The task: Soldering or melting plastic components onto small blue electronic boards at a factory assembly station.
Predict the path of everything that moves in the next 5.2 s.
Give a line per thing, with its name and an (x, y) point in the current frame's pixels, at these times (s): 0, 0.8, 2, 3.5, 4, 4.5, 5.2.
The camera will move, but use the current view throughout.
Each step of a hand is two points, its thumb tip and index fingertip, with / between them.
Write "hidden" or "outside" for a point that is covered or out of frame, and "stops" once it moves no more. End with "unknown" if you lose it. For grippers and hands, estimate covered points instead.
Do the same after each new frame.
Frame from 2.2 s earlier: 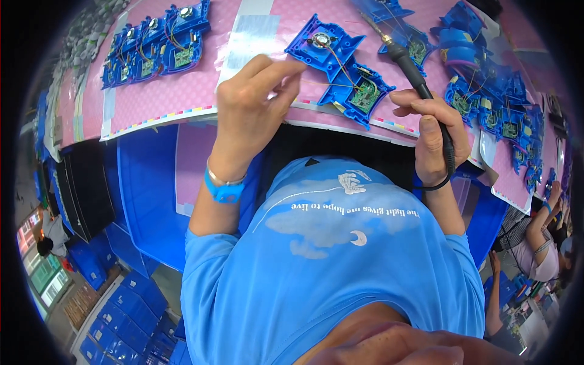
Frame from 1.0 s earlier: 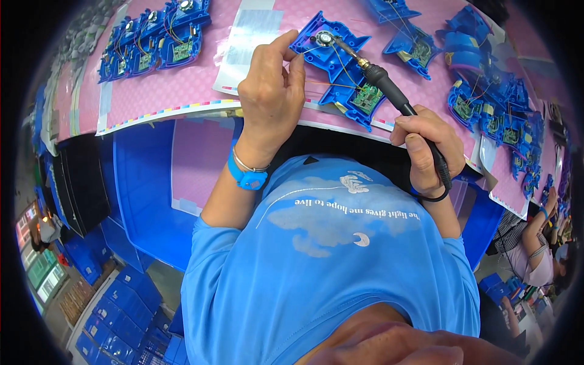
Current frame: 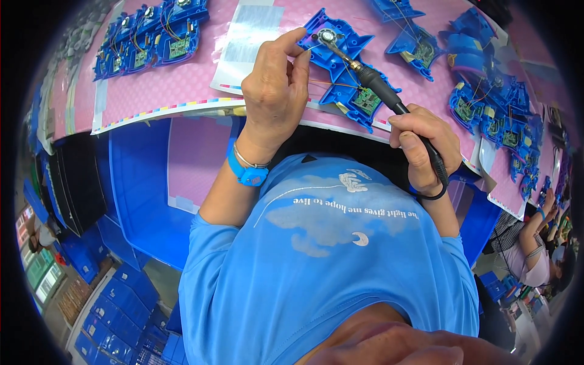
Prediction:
black soldering iron: (386, 94) (375, 88) (382, 89) (381, 87) (393, 90) stops
left hand: (304, 53)/(302, 33) (293, 55)/(285, 32) (300, 85)/(306, 72) (298, 72)/(306, 59) (301, 82)/(315, 70) (318, 70)/(323, 60) (314, 65)/(321, 55)
right hand: (403, 139)/(395, 118) (398, 126)/(387, 107) (406, 130)/(394, 108) (403, 129)/(392, 112) (413, 133)/(405, 116) stops

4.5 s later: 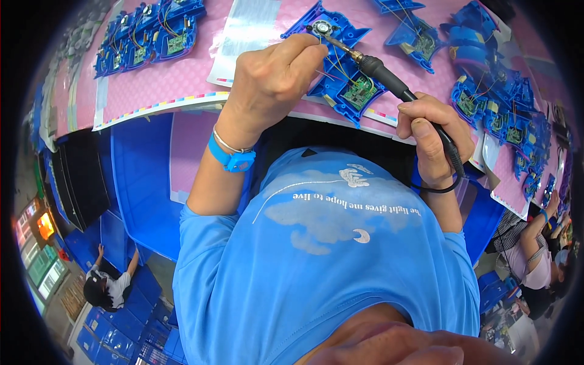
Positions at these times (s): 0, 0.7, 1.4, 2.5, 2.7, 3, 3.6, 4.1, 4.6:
black soldering iron: (391, 82) (393, 79) (407, 79) (450, 73) (444, 55) (428, 68) (396, 84) (388, 83) (383, 79)
blue two-part casing with speaker and circuit board: (337, 59) (337, 59) (340, 60) (174, 24) stops
blue two-part casing with speaker and circuit board: (406, 23) (406, 23) (406, 23) (406, 23) (404, 19) (378, 35) (342, 56) stops
left hand: (316, 63)/(320, 52) (312, 58)/(319, 47) (307, 66)/(311, 53) (224, 11)/outside (362, 14)/(372, 7) (351, 49)/(362, 36) (290, 45)/(288, 20) (301, 43)/(297, 24) (305, 42)/(297, 20)
right hand: (414, 123)/(404, 106) (415, 123)/(406, 106) (429, 125)/(420, 104) (434, 78)/(440, 60) (425, 66)/(435, 44) (395, 90)/(414, 66) (411, 130)/(403, 110) (406, 126)/(397, 103) (403, 120)/(393, 98)

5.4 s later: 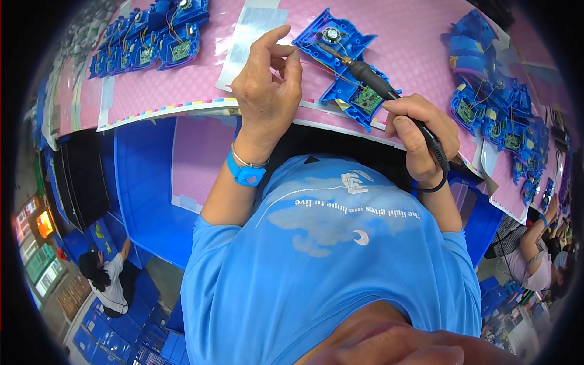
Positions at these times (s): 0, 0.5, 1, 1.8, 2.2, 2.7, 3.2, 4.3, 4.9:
black soldering iron: (380, 87) (375, 86) (377, 85) (382, 83) (381, 84) (386, 84) (388, 85) (392, 85) (401, 85)
left hand: (294, 53)/(287, 30) (297, 52)/(293, 28) (290, 70)/(292, 48) (307, 67)/(311, 57) (308, 69)/(311, 59) (309, 66)/(310, 58) (308, 65)/(310, 57) (317, 64)/(327, 55) (321, 64)/(325, 55)
right hand: (399, 120)/(389, 103) (396, 120)/(386, 103) (398, 119)/(387, 101) (399, 120)/(394, 105) (399, 121)/(393, 105) (409, 123)/(397, 100) (410, 125)/(398, 102) (410, 123)/(404, 106) (419, 124)/(412, 108)

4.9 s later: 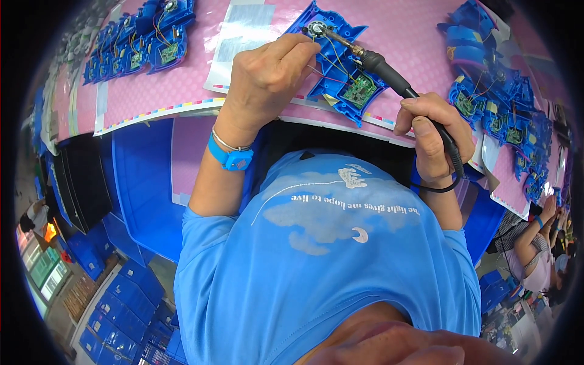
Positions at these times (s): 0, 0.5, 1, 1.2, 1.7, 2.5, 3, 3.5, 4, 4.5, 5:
black soldering iron: (393, 78) (395, 79) (437, 78) (446, 77) (448, 80) (523, 100) (498, 76) (501, 83) (412, 76) (415, 76) (408, 64)
blue two-part casing with speaker and circuit board: (335, 59) (336, 61) (349, 53) (355, 48) (188, 30) (164, 34) stops
blue two-part casing with speaker and circuit board: (465, 45) (465, 45) (465, 45) (465, 45) (465, 45) (466, 31) (413, 11) (333, 64) (358, 60) (348, 63) (349, 65)
left hand: (310, 59)/(314, 49) (310, 62)/(314, 51) (316, 71)/(336, 57) (317, 54)/(336, 45) (156, 42)/(170, 29) (438, 28)/(471, 41) (377, 22)/(390, 19) (289, 92)/(289, 83) (319, 67)/(323, 49) (282, 64)/(292, 43) (342, 78)/(340, 51)
right hand: (414, 119)/(406, 103) (417, 119)/(409, 101) (451, 117)/(445, 99) (465, 124)/(459, 100) (451, 113)/(444, 92) (500, 96)/(515, 89) (473, 88)/(490, 73) (467, 89)/(487, 78) (388, 110)/(403, 94) (395, 101)/(405, 86) (393, 98)/(398, 82)

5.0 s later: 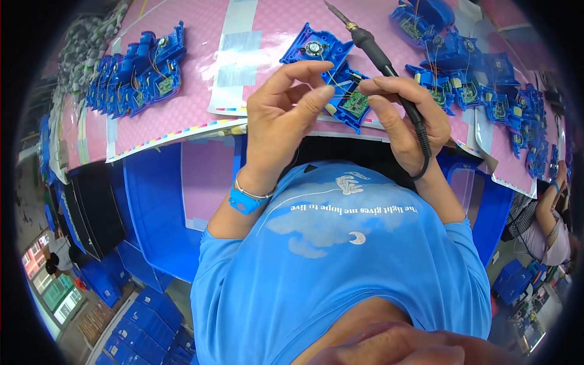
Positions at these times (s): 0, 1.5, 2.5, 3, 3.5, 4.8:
black soldering iron: (383, 64) (373, 91) (367, 84) stops
left hand: (327, 88)/(323, 64) (287, 84)/(284, 89) (279, 88)/(276, 90) (276, 84)/(275, 83) (290, 100)/(295, 89) (296, 78)/(298, 70)
right hand: (376, 98)/(377, 82) (395, 122)/(384, 105) (394, 108)/(379, 95) (393, 109)/(378, 93) (393, 107)/(379, 95) (397, 108)/(383, 96)

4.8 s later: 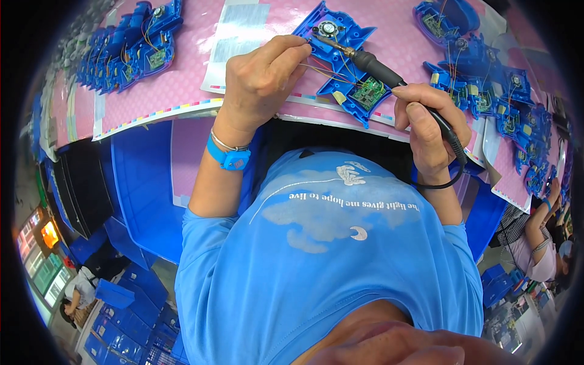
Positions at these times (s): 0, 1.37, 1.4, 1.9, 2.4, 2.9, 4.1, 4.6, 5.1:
black soldering iron: (387, 76) (408, 84) (408, 84) (404, 85) (397, 79) (401, 80) (451, 87) (467, 93) (495, 85)
blue two-part casing with speaker and circuit board: (344, 61) (344, 61) (344, 61) (344, 61) (344, 61) (344, 61) (354, 61) (206, 27) (228, 4)
left hand: (303, 58)/(306, 50) (308, 80)/(316, 71) (308, 81)/(316, 71) (320, 71)/(328, 59) (322, 63)/(325, 52) (323, 62)/(325, 51) (327, 88)/(346, 75) (179, 41)/(192, 28) (370, 36)/(406, 35)
right hand: (413, 108)/(398, 92) (434, 123)/(419, 101) (434, 123)/(419, 101) (431, 123)/(416, 99) (424, 111)/(409, 92) (427, 119)/(413, 92) (466, 120)/(460, 101) (477, 127)/(472, 106) (472, 89)/(486, 78)

